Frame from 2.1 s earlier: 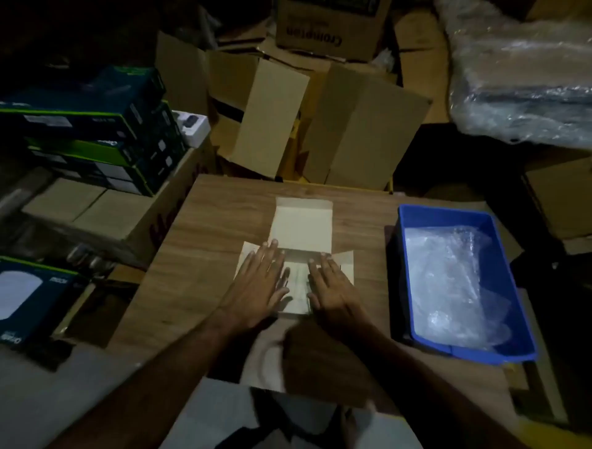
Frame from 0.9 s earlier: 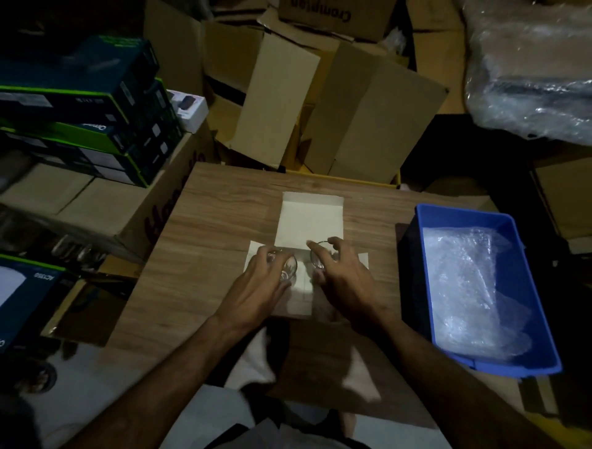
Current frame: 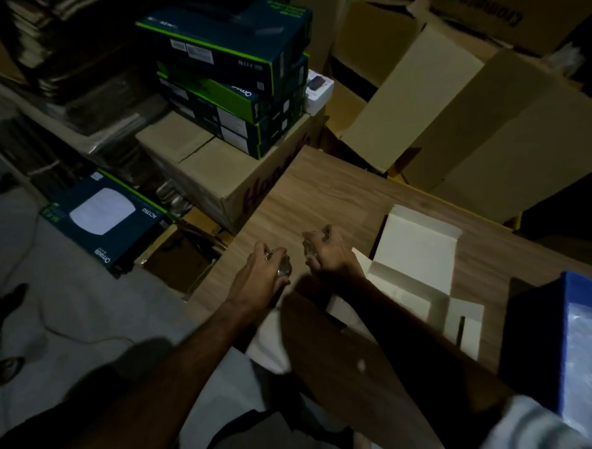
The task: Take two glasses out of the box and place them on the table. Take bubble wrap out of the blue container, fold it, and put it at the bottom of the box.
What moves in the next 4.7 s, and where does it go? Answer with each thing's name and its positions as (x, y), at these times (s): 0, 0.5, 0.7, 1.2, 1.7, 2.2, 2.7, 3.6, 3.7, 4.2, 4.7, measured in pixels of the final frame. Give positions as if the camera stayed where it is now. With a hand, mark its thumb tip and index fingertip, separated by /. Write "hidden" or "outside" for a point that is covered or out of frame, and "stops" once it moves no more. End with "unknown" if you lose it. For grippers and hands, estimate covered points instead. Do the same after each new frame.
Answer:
bubble wrap sheet: (578, 370) (578, 370) (578, 370) (578, 370) (578, 370) (578, 370) (578, 370) (502, 324) (492, 319) (435, 330) (428, 324)
left hand: (286, 278)/(284, 247) (293, 278)/(281, 242) (316, 275)/(310, 241) (510, 326)/(522, 289) (563, 383)/(565, 347) (532, 350)/(559, 312) (567, 386)/outside (497, 287)/(528, 289) (486, 275)/(506, 277) (424, 274)/(431, 288) (400, 276)/(409, 246)
right hand: (308, 255)/(307, 232) (312, 262)/(316, 236) (343, 256)/(347, 235) (543, 352)/(570, 328) (587, 436)/outside (577, 419)/(552, 404) outside outside/(587, 351) outside (499, 352)/(484, 337) (530, 347)/(548, 324)

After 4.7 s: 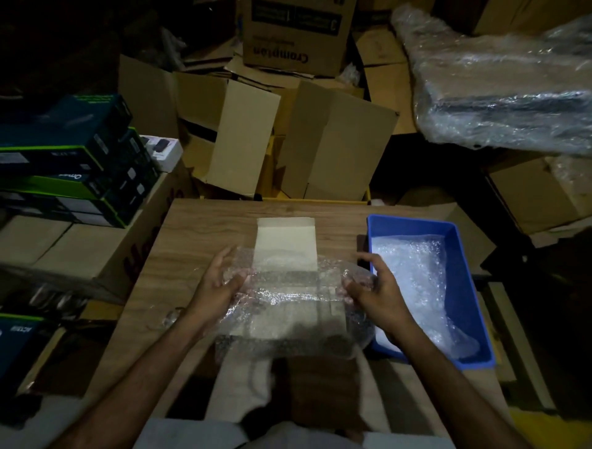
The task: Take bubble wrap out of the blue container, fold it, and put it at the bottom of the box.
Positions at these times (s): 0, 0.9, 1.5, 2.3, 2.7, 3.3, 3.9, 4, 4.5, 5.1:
bubble wrap sheet: (291, 301) (293, 292) (315, 297) (297, 295) (300, 300) (282, 300) (282, 305) (283, 307) stops
left hand: (244, 274)/(242, 248) (250, 268)/(258, 266) (284, 303)/(295, 280) (285, 314)/(282, 266) (279, 287)/(279, 277) (277, 314)/(273, 282) (264, 336)/(266, 304) (269, 334)/(270, 309) (269, 329)/(274, 294) (323, 296)/(321, 274)
right hand: (346, 282)/(349, 260) (341, 270)/(345, 277) (324, 263)/(320, 259) (309, 311)/(315, 260) (306, 277)/(308, 276) (297, 313)/(298, 279) (293, 311)/(301, 290) (293, 314)/(298, 300) (294, 318)/(293, 299) (351, 305)/(357, 274)

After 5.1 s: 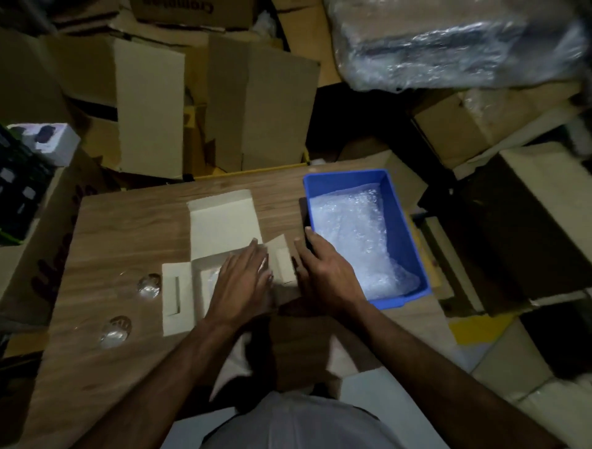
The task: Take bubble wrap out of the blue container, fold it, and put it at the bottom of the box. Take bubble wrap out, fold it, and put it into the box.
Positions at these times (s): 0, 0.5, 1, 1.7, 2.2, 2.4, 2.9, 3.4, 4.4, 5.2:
bubble wrap sheet: (358, 239) (358, 239) (358, 239) (358, 239) (323, 232) (296, 216) (236, 252) (230, 271) (223, 275) (224, 279)
left hand: (270, 268)/(265, 246) (336, 253)/(329, 223) (329, 258)/(329, 226) (363, 245)/(346, 199) (301, 229)/(315, 191) (273, 224)/(271, 215) (217, 220)/(197, 222) (196, 260)/(192, 235) (184, 260)/(142, 236) (209, 300)/(188, 255)
right hand: (299, 270)/(299, 239) (354, 294)/(363, 252) (356, 284)/(351, 273) (379, 244)/(369, 220) (362, 238)/(356, 201) (338, 216)/(333, 204) (262, 237)/(276, 205) (260, 256)/(254, 226) (259, 260)/(268, 223) (251, 288)/(253, 245)

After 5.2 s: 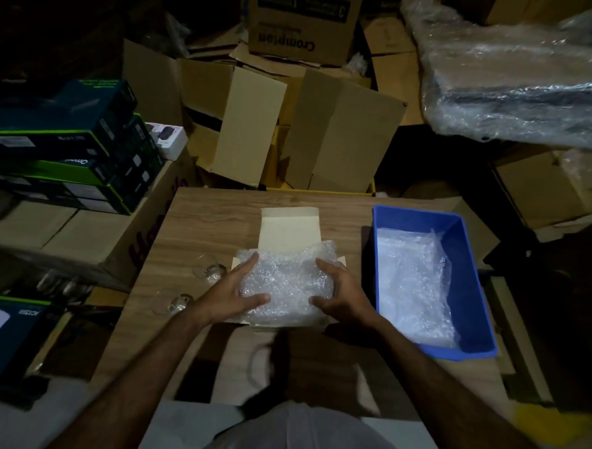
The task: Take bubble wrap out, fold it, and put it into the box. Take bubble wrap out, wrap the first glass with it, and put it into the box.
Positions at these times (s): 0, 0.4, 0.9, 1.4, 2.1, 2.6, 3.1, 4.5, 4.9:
bubble wrap sheet: (286, 284) (285, 285) (293, 289) (291, 289) (292, 291) (291, 288) (297, 293) stops
left hand: (272, 299)/(259, 255) (269, 299)/(266, 267) (278, 309)/(272, 279) (275, 320)/(280, 279) (271, 304)/(279, 272) (278, 304)/(283, 274) (344, 275)/(346, 249) (380, 289)/(395, 256) (382, 287)/(397, 255)
right hand: (308, 299)/(317, 259) (314, 301)/(310, 270) (312, 301)/(314, 279) (301, 302)/(302, 278) (302, 315)/(310, 286) (303, 299)/(305, 277) (375, 290)/(381, 262) (415, 330)/(399, 310) (417, 305)/(406, 290)

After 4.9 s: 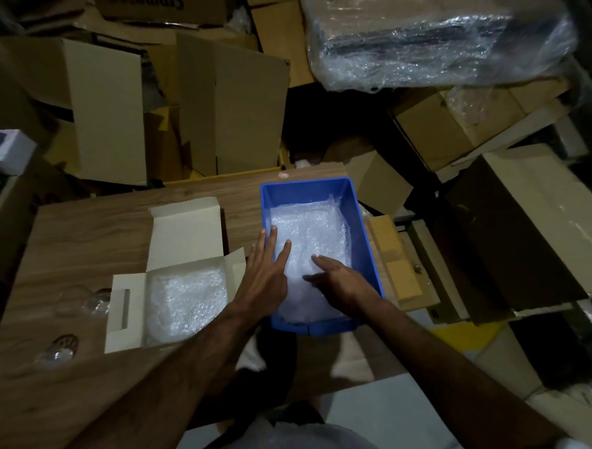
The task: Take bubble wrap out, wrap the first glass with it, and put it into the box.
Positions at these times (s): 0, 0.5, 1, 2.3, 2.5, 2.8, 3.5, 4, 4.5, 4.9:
bubble wrap sheet: (309, 250) (309, 250) (289, 266) (201, 281) (199, 289) (196, 281) (180, 273) (186, 291) (193, 289) (196, 293)
left hand: (276, 274)/(286, 236) (285, 293)/(296, 239) (274, 268)/(279, 227) (153, 299)/(147, 258) (145, 293)/(142, 281) (122, 273)/(134, 261) (133, 304)/(143, 284) (144, 319)/(139, 270) (142, 301)/(150, 284) (153, 340)/(157, 317)
right hand: (313, 283)/(303, 268) (332, 273)/(319, 257) (330, 275)/(313, 238) (222, 292)/(219, 247) (221, 279)/(233, 275) (203, 261)/(210, 254) (187, 280)/(177, 273) (178, 322)/(213, 228) (197, 266)/(198, 261) (188, 287)/(206, 258)

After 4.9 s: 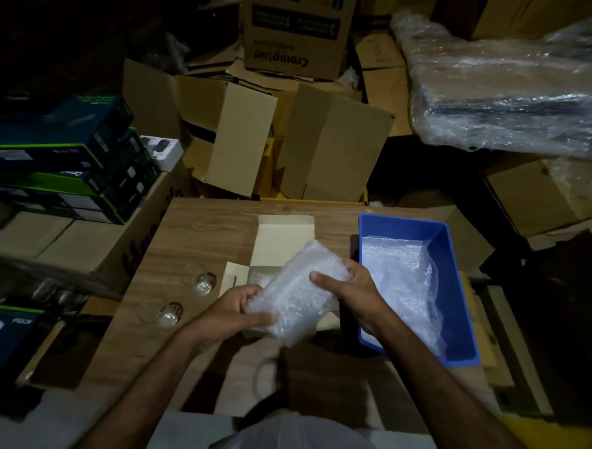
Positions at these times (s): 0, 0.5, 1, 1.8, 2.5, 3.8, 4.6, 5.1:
clear drinking glass: (200, 280) (200, 280) (200, 280) (200, 280) (196, 278) (231, 268) (273, 280) (292, 293)
bubble wrap sheet: (299, 293) (282, 292) (282, 292) (250, 292) (210, 262) (227, 261) (270, 277) (289, 291)
left hand: (276, 318)/(276, 301) (265, 285)/(255, 261) (269, 300)/(271, 287) (232, 300)/(236, 279) (198, 294)/(191, 262) (236, 279)/(225, 250) (278, 298)/(265, 263) (263, 301)/(261, 271)
right hand: (311, 281)/(321, 263) (300, 294)/(317, 267) (286, 297)/(289, 288) (263, 293)/(259, 281) (220, 271)/(212, 258) (236, 268)/(232, 256) (284, 279)/(269, 275) (299, 288)/(295, 290)

